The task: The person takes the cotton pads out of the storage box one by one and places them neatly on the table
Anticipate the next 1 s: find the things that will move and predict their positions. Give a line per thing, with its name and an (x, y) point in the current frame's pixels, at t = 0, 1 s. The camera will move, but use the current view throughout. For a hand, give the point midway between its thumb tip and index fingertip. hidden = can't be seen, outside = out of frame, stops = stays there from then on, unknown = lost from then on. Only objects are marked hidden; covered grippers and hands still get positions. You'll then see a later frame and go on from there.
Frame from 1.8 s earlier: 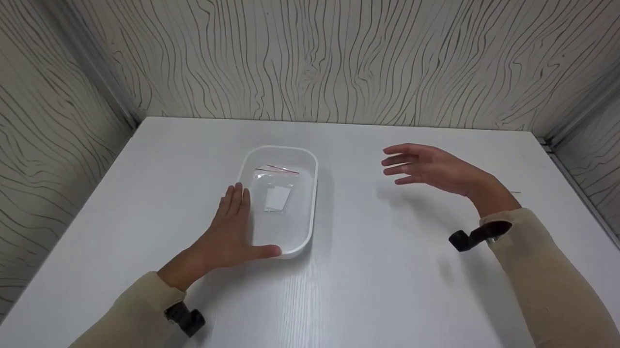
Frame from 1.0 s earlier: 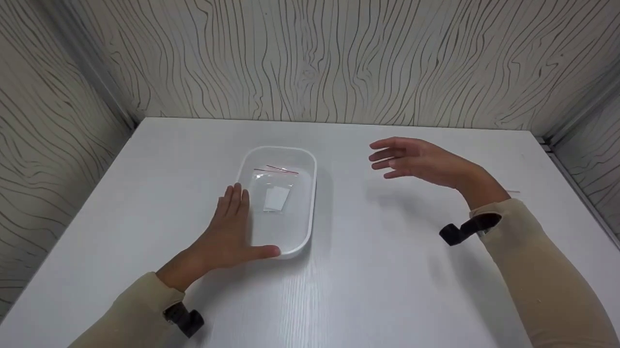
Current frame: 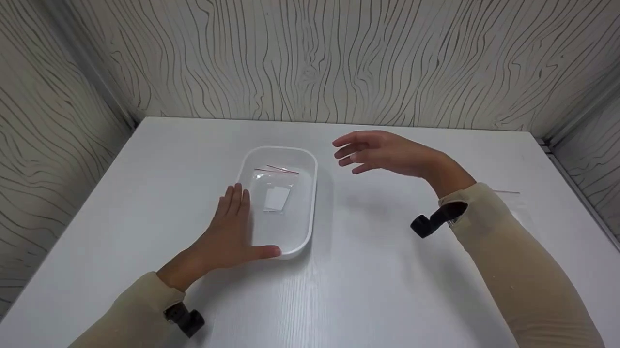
right hand: (350, 162) (319, 163)

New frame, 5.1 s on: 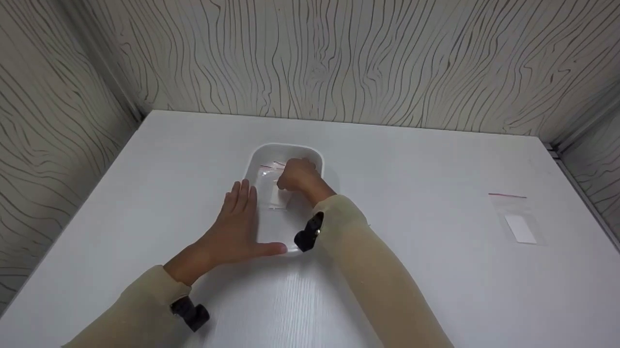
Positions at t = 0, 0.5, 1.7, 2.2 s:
right hand: (294, 192) (294, 177) (288, 177) (285, 170)

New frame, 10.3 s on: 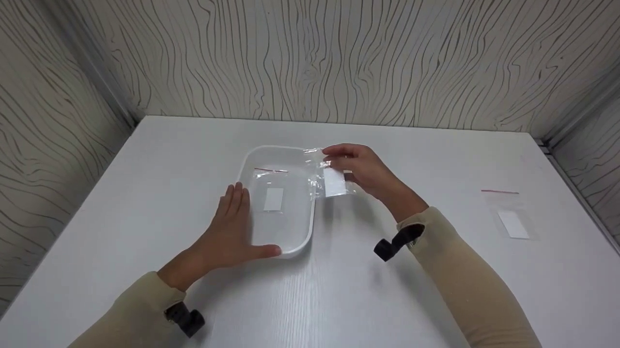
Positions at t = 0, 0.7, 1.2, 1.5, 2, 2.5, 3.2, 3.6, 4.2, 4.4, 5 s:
cotton pad in clear zip bag: (330, 175) (351, 176) (364, 177) (372, 180) (383, 182) (396, 185) (414, 191) (427, 193) (444, 199) (452, 201) (467, 207)
right hand: (334, 167) (355, 168) (369, 171) (376, 171) (385, 173) (399, 176) (418, 182) (431, 183) (448, 189) (456, 191) (476, 194)

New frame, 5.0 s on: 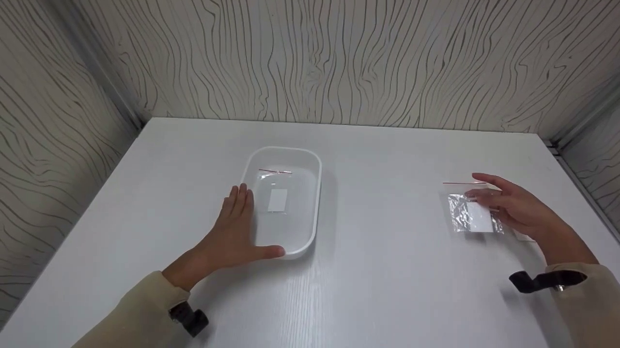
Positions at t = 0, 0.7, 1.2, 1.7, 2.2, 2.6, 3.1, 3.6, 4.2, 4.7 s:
right hand: (482, 196) (485, 199) (486, 200) (490, 197) (494, 197) (495, 194) (498, 189) (498, 185) (483, 192) (465, 199)

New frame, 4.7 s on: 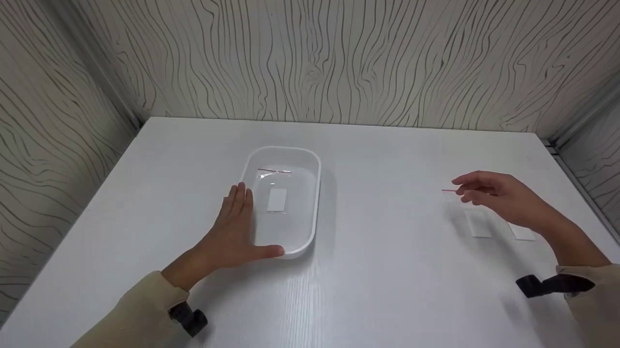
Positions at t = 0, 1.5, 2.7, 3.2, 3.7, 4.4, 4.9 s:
right hand: (464, 198) (427, 196) (407, 181) unknown

